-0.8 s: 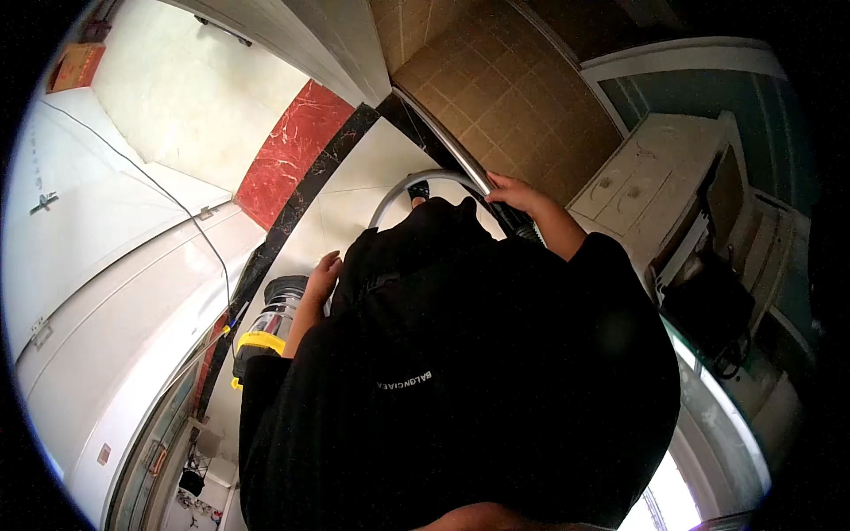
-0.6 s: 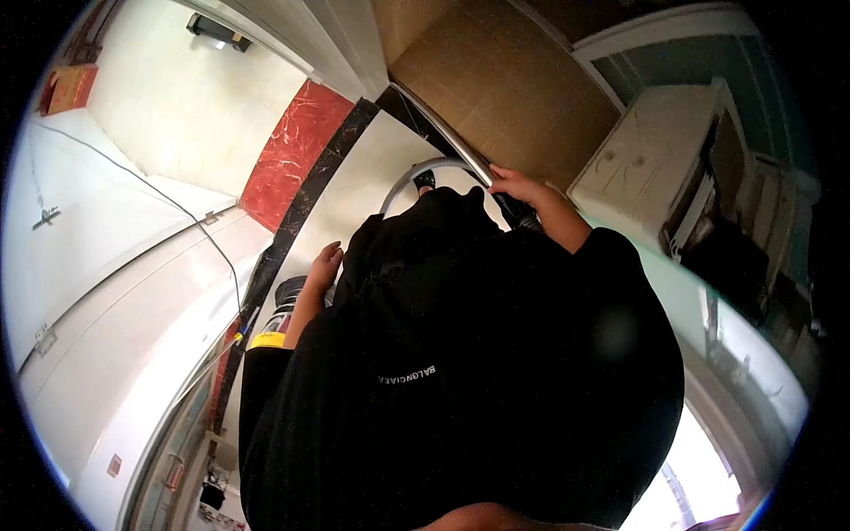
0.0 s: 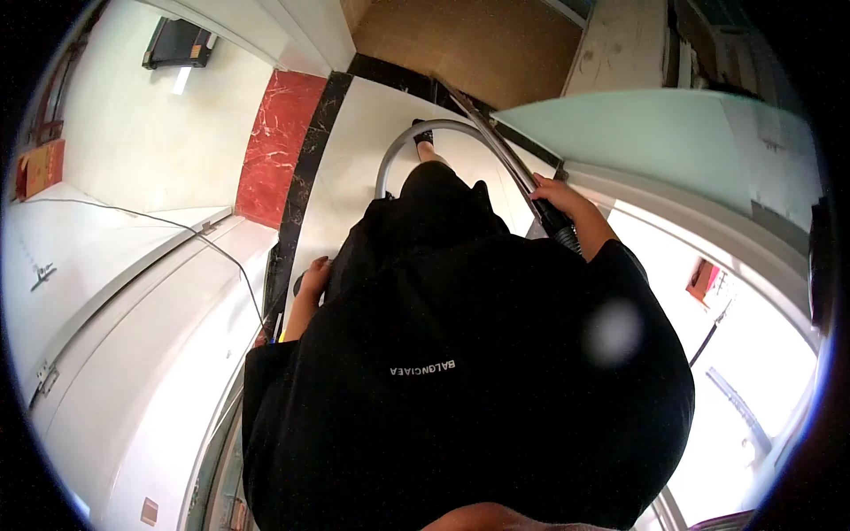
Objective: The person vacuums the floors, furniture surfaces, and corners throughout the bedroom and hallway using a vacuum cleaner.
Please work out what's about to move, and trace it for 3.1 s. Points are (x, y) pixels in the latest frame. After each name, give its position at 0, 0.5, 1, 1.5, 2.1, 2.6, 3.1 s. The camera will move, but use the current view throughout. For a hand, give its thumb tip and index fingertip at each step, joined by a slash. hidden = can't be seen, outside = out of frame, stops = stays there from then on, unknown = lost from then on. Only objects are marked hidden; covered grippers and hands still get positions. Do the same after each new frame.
vacuum cleaner metal wand with grey hose: (502, 149) (532, 208) (564, 257) (578, 282) (570, 280) (540, 266) (471, 221)
left hand: (330, 262)/(326, 258) (326, 230)/(324, 221) (391, 271)/(385, 261) (430, 273)/(423, 259) (436, 283)/(429, 272) (425, 286)/(420, 275) (386, 266)/(381, 254)
right hand: (533, 196)/(535, 176) (544, 263)/(547, 245) (560, 300)/(560, 287) (566, 320)/(564, 308) (556, 316)/(560, 302) (540, 318)/(545, 297) (513, 285)/(510, 254)

